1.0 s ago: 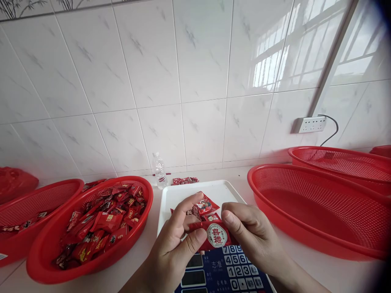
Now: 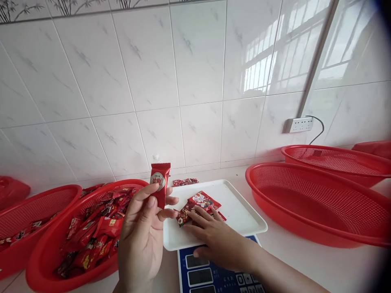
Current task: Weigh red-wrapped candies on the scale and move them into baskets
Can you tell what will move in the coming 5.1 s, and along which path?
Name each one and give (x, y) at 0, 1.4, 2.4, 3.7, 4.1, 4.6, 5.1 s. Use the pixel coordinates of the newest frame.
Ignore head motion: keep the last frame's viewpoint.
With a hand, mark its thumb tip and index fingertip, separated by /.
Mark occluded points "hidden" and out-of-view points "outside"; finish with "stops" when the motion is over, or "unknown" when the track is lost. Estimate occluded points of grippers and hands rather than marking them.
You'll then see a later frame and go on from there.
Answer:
red candy with round white label: (159, 184) (165, 192) (168, 192) (207, 225) (205, 223) stops
red and white snack packet: (204, 201) (204, 201) (226, 180) hidden hidden hidden hidden
dark brown patterned candy: (185, 215) (281, 199) stops
left hand: (156, 198)/(156, 186) (157, 203)/(162, 194) (157, 207)/(164, 198) (174, 208)/(178, 202) (150, 204)/(149, 207) (146, 224)/(149, 205) (145, 219)/(148, 216)
right hand: (195, 259)/(181, 228) (233, 197)/(230, 183) (226, 183)/(223, 179) (215, 222)/(215, 220) (216, 222)/(211, 215) (215, 222)/(211, 217) (215, 222)/(210, 218)

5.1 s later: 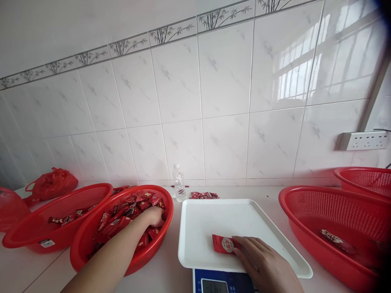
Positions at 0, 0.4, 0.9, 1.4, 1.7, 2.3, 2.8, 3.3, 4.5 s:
red candy with round white label: (225, 244) (226, 245) (225, 245) (225, 246) (226, 246) (231, 252) (233, 244) (235, 236) (238, 227)
large red packet with yellow print: hidden hidden (179, 202) (203, 226) (206, 229) (216, 222) stops
dark red packet with white emblem: hidden hidden hidden hidden hidden (218, 238) (222, 242) (239, 246) (238, 245)
slim red wrapped candy: hidden (153, 200) (171, 189) (190, 206) (196, 210) hidden hidden (195, 244) (205, 237)
left hand: (162, 226)/(165, 224) (154, 205)/(154, 205) (175, 188)/(175, 189) (199, 209)/(197, 202) (208, 217)/(205, 206) (221, 246)/(214, 214) (219, 247)/(212, 216) (201, 249)/(205, 231) (211, 245)/(214, 230)
right hand: (238, 247)/(232, 242) (239, 246)/(232, 243) (238, 247)/(231, 243) (238, 246)/(232, 242) (238, 246)/(232, 243) (239, 246)/(233, 243) (235, 254)/(227, 237) (242, 251)/(232, 234) (253, 237)/(241, 232)

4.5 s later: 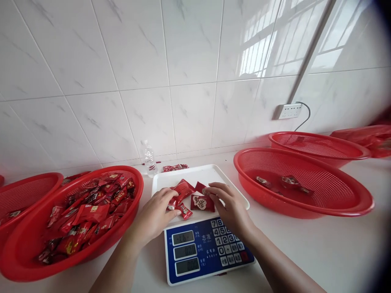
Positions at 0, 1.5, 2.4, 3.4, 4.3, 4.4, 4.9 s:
dark red packet with white emblem: (201, 203) (197, 201) (194, 201) (202, 204) (199, 195) (201, 196) (191, 192)
slim red wrapped candy: (173, 203) (173, 203) (178, 208) (178, 206) (178, 196) (182, 196) (191, 203)
left hand: (178, 209)/(181, 196) (178, 207)/(181, 203) (188, 210)/(189, 201) (186, 210)/(186, 202) (185, 199)/(189, 194) (190, 201)/(193, 194) (197, 209)/(197, 213)
right hand: (212, 194)/(203, 192) (200, 207)/(192, 200) (197, 205)/(188, 202) (209, 183)/(199, 180) (192, 195)/(191, 196) (188, 199)/(192, 201) (191, 205)/(198, 215)

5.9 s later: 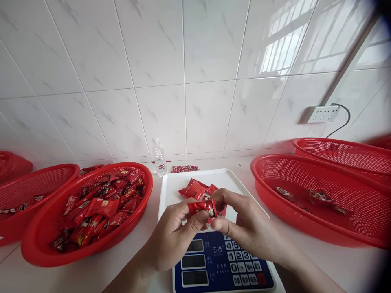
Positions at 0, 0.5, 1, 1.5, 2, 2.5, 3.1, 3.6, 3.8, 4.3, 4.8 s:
dark red packet with white emblem: (208, 201) (208, 201) (208, 201) (208, 201) (211, 203) (210, 196) (212, 189) (210, 200) (207, 198) (215, 199) (211, 191)
slim red wrapped candy: (203, 208) (205, 212) (207, 215) (189, 195) (190, 207) (187, 202) (184, 196) hidden hidden hidden hidden
left hand: (208, 211)/(218, 215) (205, 213)/(216, 223) (211, 217)/(215, 228) (192, 196)/(191, 209) (199, 214)/(199, 200) (185, 203)/(198, 202) (186, 198)/(192, 190) (183, 199)/(190, 195) (193, 206)/(198, 202) (201, 215)/(199, 201) (199, 212)/(203, 204)
right hand: (208, 219)/(208, 213) (214, 210)/(212, 230) (212, 213)/(217, 231) (218, 189)/(221, 201) (215, 211)/(206, 195) (214, 200)/(205, 202) (215, 189)/(213, 191) (212, 197)/(203, 189) (208, 210)/(200, 207) (216, 207)/(205, 195) (214, 194)/(203, 188)

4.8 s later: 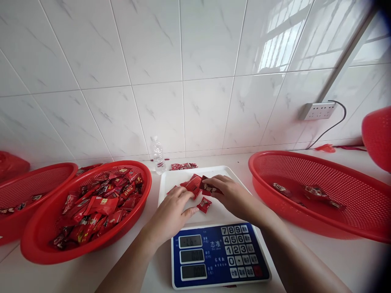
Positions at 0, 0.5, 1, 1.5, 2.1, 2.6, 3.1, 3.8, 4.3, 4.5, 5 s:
red candy with round white label: hidden (200, 194) (183, 203) (186, 202) (191, 201) (193, 202) (195, 201) (193, 201) (187, 190) (186, 187) (176, 179)
large red packet with yellow print: (193, 184) (193, 184) (193, 184) (196, 185) (201, 186) (201, 184) (202, 177) (214, 191) (212, 208) (210, 209) (210, 189)
dark red packet with white emblem: (208, 187) (200, 178) (207, 175) hidden hidden hidden hidden hidden hidden hidden (226, 181)
small square red candy: (204, 205) (204, 205) (204, 205) (202, 203) hidden hidden (215, 193) (215, 193) hidden hidden hidden
left hand: (198, 208)/(201, 200) (201, 199)/(204, 199) (182, 191)/(181, 199) (193, 211)/(193, 191) (194, 211)/(197, 194) (188, 206)/(196, 202) (195, 198)/(192, 181) (197, 211)/(197, 195) (183, 194)/(188, 195) (183, 188)/(186, 193) (176, 180)/(179, 179)
right hand: (212, 190)/(201, 185) (208, 187)/(197, 180) (213, 181)/(202, 177) (203, 206)/(192, 196) (206, 200)/(197, 194) (217, 191)/(206, 188) (214, 178)/(207, 176) (216, 179)/(218, 186) (212, 197)/(209, 185) (209, 197)/(206, 191) (214, 178)/(216, 183)

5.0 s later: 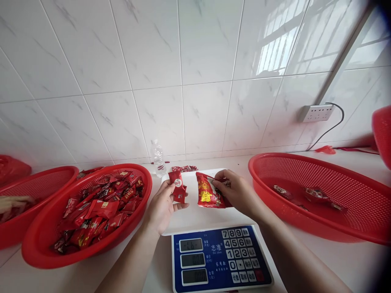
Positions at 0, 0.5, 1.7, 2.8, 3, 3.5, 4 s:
large red packet with yellow print: (210, 192) (195, 201) (197, 206) (159, 201) (119, 194) hidden hidden
dark red packet with white emblem: (225, 184) (220, 199) (211, 203) (166, 195) (126, 183) hidden hidden
left hand: (177, 183)/(179, 182) (194, 191)/(194, 184) (197, 194)/(202, 186) (162, 186)/(162, 177) (125, 179)/(121, 169) unknown
right hand: (213, 181)/(216, 186) (204, 184)/(207, 188) (211, 184)/(207, 185) (222, 184)/(214, 170) (226, 183)/(219, 168) (223, 185)/(217, 169) (221, 186)/(214, 171)

